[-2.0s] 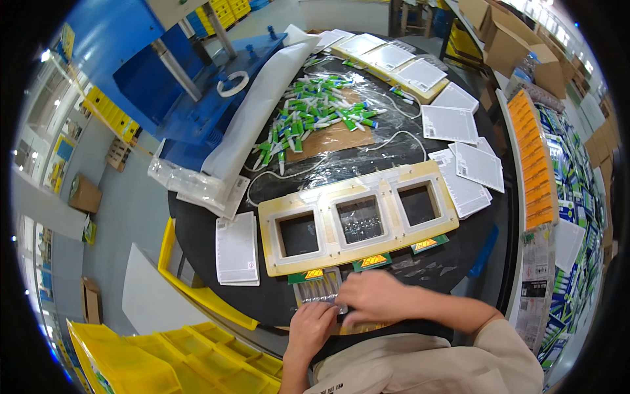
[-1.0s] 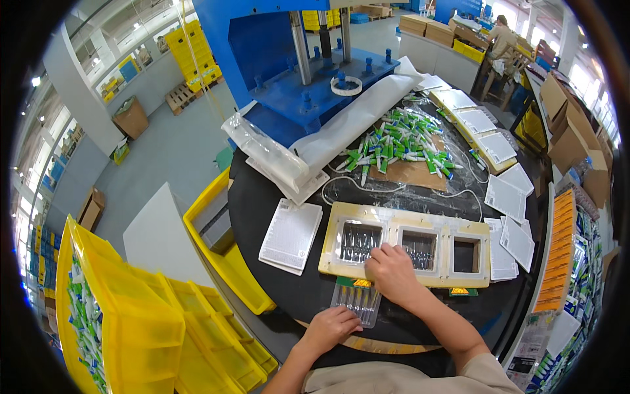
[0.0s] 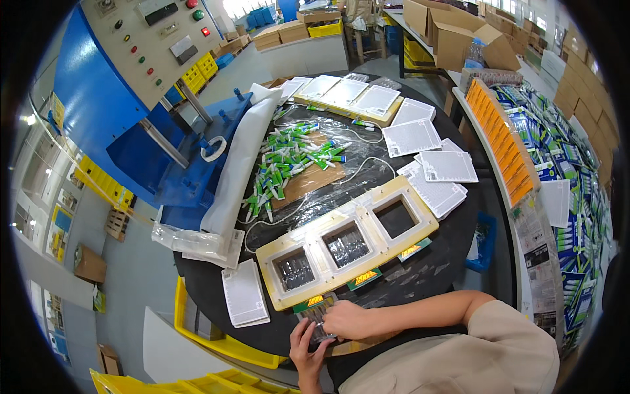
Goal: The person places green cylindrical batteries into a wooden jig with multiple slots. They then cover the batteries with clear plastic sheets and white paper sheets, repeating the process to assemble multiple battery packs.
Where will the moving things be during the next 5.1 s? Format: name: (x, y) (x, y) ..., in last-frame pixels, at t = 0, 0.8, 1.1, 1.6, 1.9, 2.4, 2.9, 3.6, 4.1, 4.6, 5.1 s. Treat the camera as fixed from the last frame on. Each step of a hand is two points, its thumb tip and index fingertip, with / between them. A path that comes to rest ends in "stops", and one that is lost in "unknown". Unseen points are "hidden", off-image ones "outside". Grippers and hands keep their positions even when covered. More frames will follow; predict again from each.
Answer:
clear plastic blister tray: (317, 320) (392, 216) (395, 222) (392, 217) stops
green and white tube: hidden hidden hidden hidden hidden (366, 182) (413, 190) (411, 196) (404, 199) stops
green and white tube: hidden hidden hidden hidden (273, 193) (285, 258) (391, 216) (388, 216) (392, 215) (395, 214) (399, 218)
green and white tube: hidden hidden hidden hidden hidden (365, 184) (365, 184) (365, 184) (365, 184) (365, 184) (378, 171)
left hand: (332, 339)/(313, 325) (295, 320)/(274, 301) (274, 189)/(260, 171) (322, 198)/(320, 180) (285, 191)/(287, 183) (295, 257)/(293, 245) (394, 213)/(389, 210) (391, 237)/(396, 224) (400, 243)/(397, 222) (388, 232)/(387, 214) (332, 210)/(333, 201)
right hand: (341, 337)/(338, 327) (410, 231)/(408, 227) (413, 242)/(415, 235) (399, 218)/(399, 210) (347, 187)/(349, 180) (385, 193)/(382, 186) (421, 213)/(420, 203) (414, 223)/(413, 212) (409, 228)/(407, 216) (404, 217)/(406, 208) (384, 184)/(387, 182)

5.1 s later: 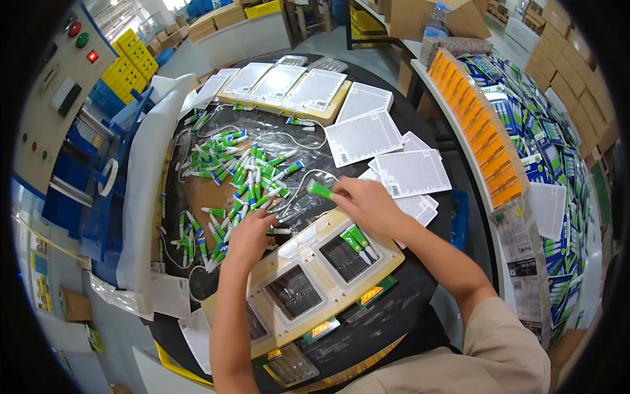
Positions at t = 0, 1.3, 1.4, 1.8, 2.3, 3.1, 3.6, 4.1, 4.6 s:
green and white tube: (322, 191) (353, 240) (353, 241) (349, 241) (348, 243) (341, 243) stops
green and white tube: (275, 231) (337, 248) (339, 248) (336, 249) stops
left hand: (275, 238)/(275, 227) (344, 274)/(348, 259) (342, 275)/(347, 259) (341, 279)/(345, 262) (340, 280)/(343, 265) (351, 291)/(345, 260) stops
right hand: (332, 206)/(336, 201) (370, 253)/(367, 244) (368, 254)/(366, 245) (358, 255)/(362, 248) (352, 259)/(357, 255) (354, 259)/(347, 248) (358, 264)/(353, 253) (356, 261)/(351, 247) (354, 261)/(348, 245)

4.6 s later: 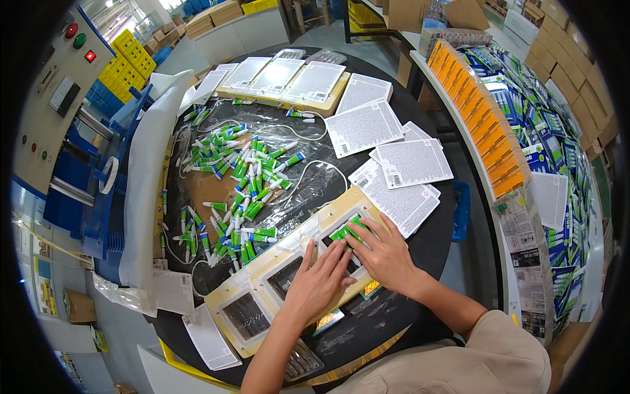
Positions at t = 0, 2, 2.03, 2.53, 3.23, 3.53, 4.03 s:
green and white tube: hidden (264, 232) (264, 232) (259, 229) (294, 303) (287, 296) (278, 290)
left hand: (351, 280)/(347, 251) (316, 270)/(316, 248) (301, 264)/(300, 245) (257, 239)/(256, 228) (297, 301)/(291, 294) (294, 297)/(286, 293) (284, 296)/(277, 281)
right hand: (357, 252)/(351, 236) (349, 238)/(356, 236) (343, 230)/(348, 228) (268, 201)/(267, 199) (355, 262)/(350, 253) (351, 261)/(355, 257) (349, 262)/(361, 264)

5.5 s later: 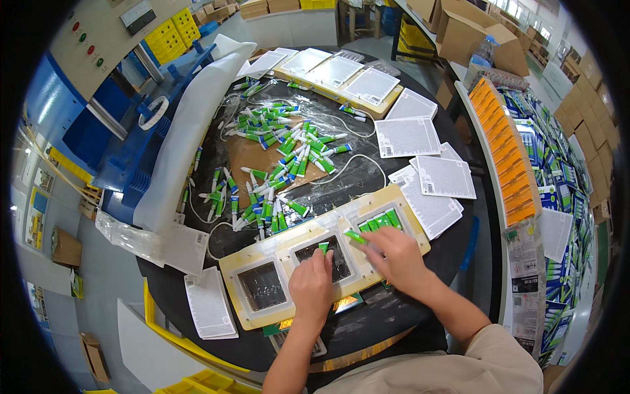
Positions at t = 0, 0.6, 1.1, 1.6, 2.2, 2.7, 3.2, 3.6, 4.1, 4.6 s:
green and white tube: (357, 238) (339, 249) (333, 244) (337, 252) stops
green and white tube: (296, 208) (296, 208) (296, 208) (312, 223) (336, 245) (317, 252) (323, 261) stops
green and white tube: hidden hidden hidden (279, 214) (313, 253) (311, 258) (315, 267) stops
green and white tube: hidden hidden hidden hidden (275, 223) (275, 223) (279, 219) (310, 260) hidden hidden
green and white tube: hidden hidden hidden hidden hidden hidden hidden hidden (234, 225) (229, 263)
left hand: (328, 256)/(319, 254) (345, 282)/(335, 260) (350, 289)/(334, 258) (282, 215)/(265, 213) (314, 280)/(322, 265) (316, 291)/(321, 274) (264, 234)/(261, 225) (334, 307)/(329, 283) (251, 236)/(246, 237) (245, 270)/(236, 257)
right hand: (364, 248)/(361, 234) (351, 275)/(342, 255) (343, 272)/(338, 249) (299, 211)/(300, 203) (347, 271)/(338, 261) (333, 272)/(326, 263) (297, 217)/(292, 211) (339, 282)/(328, 265) (294, 258)/(297, 244) (280, 265)/(276, 258)

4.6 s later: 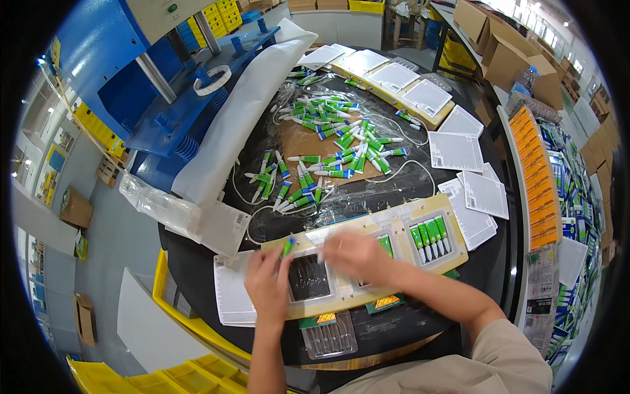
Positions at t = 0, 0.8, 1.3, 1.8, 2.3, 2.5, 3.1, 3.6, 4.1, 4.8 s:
green and white tube: (287, 247) (314, 266) stops
green and white tube: hidden (313, 192) (347, 247) (301, 264) (302, 266) stops
green and white tube: hidden hidden hidden hidden hidden hidden (295, 182) (316, 233) (297, 266) (298, 275)
left hand: (287, 258)/(281, 243) (330, 291)/(318, 277) (345, 295)/(329, 275) (287, 286)/(279, 273) (278, 271)/(275, 263) (270, 262)/(268, 256) (291, 207)/(288, 200) (292, 296)/(290, 286) (302, 297)/(295, 285) (302, 297)/(295, 279)
right hand: (329, 257)/(326, 249) (325, 203)/(323, 200) (349, 257)/(341, 243) (317, 281)/(310, 267) (315, 290)/(305, 276) (311, 297)/(305, 286) (304, 192)/(303, 189) (314, 242)/(305, 234) (310, 291)/(300, 277) (324, 283)/(313, 273)

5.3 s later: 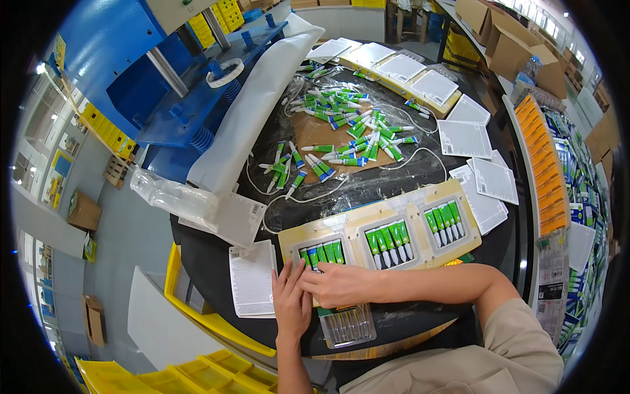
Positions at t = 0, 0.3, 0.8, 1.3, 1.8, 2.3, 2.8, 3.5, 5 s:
white printed card: (495, 181) (495, 181) (495, 181) (495, 181) (495, 181) (495, 181) (495, 181) (488, 180) (474, 173)
white printed card: (252, 280) (252, 280) (252, 280) (252, 280) (252, 280) (252, 280) (252, 280) (256, 277) (267, 280)
left hand: (306, 286)/(309, 270) (305, 286)/(308, 270) (306, 286)/(309, 269) (318, 289)/(314, 267) (314, 289)/(313, 268) (318, 291)/(313, 267) (318, 294)/(314, 269) (269, 303)/(254, 279) (374, 283)/(376, 256)
right hand: (326, 291)/(324, 285) (326, 290)/(323, 283) (330, 287)/(324, 277) (334, 289)/(324, 275) (337, 283)/(323, 266) (341, 280)/(328, 262) (348, 289)/(341, 263) (509, 209)/(498, 188) (396, 256)/(388, 240)

